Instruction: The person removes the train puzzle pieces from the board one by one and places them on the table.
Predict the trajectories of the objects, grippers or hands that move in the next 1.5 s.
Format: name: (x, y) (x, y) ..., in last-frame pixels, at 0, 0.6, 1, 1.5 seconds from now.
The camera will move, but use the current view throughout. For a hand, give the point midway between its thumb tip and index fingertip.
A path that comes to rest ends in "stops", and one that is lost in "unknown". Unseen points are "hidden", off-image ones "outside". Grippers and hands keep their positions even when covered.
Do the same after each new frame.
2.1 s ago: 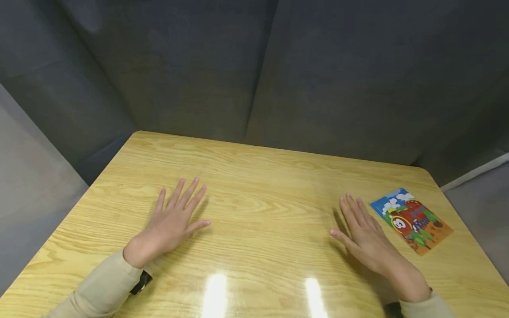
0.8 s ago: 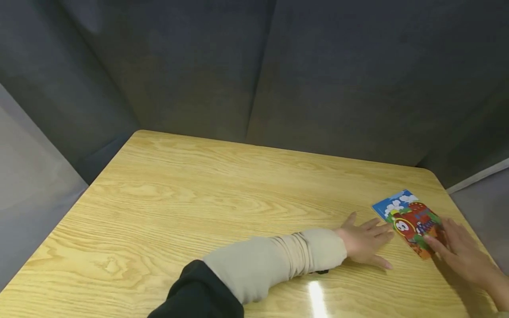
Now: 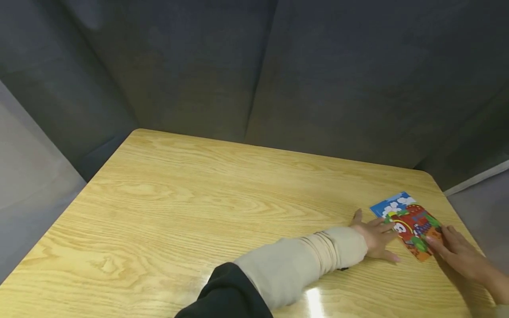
train puzzle board: (410, 224) (396, 226) (376, 226) (352, 225)
puzzle piece with cloud and red train roof: (406, 202) (397, 204) (380, 205) (359, 205)
puzzle piece with cloud and green hill: (395, 208) (384, 208) (366, 207) (344, 206)
puzzle piece with sky and yellow chimney: (383, 212) (370, 212) (352, 210) (328, 208)
puzzle piece with red carriage and blue windows: (421, 219) (409, 222) (391, 223) (367, 222)
puzzle piece with red boiler and purple wheels: (410, 223) (396, 225) (376, 225) (352, 223)
puzzle piece with train face: (400, 228) (385, 228) (363, 227) (337, 226)
left hand: (405, 245) (387, 243) (362, 242) (337, 240)
right hand: (438, 226) (428, 232) (409, 240) (385, 244)

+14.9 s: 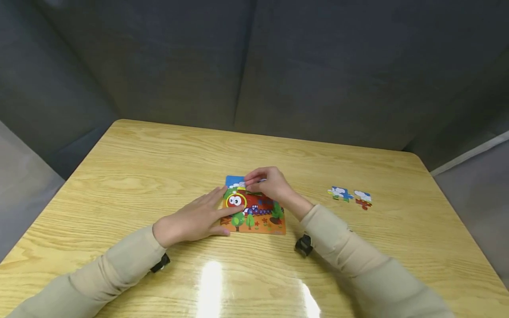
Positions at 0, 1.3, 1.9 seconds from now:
puzzle piece with sky and yellow chimney: (236, 184) (238, 183) (304, 178)
right hand: (253, 182) (249, 180) (307, 173)

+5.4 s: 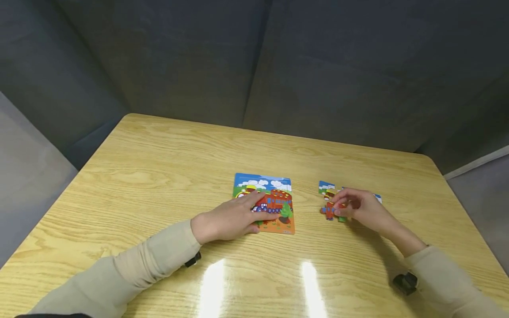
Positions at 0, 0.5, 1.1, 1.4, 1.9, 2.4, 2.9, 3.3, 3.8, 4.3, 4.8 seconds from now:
puzzle piece with red carriage and blue windows: (334, 211) (372, 220) (376, 222) stops
puzzle piece with red boiler and purple wheels: (263, 203) (263, 203) (263, 203) (263, 203) (263, 203) (263, 203) (262, 199) (263, 199) (276, 197) (329, 211) (355, 219)
right hand: (337, 206) (373, 215) (380, 219) (376, 214) (309, 196) (277, 197) (273, 197) (272, 195) (284, 192) (334, 203) (359, 213)

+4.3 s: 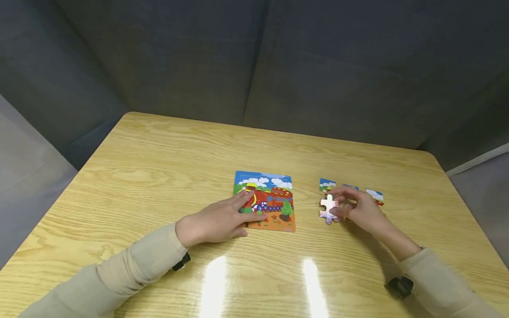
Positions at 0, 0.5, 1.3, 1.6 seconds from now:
puzzle piece with red boiler and purple wheels: (329, 208) (356, 217) stops
right hand: (335, 201) (359, 210) (327, 199) (290, 193)

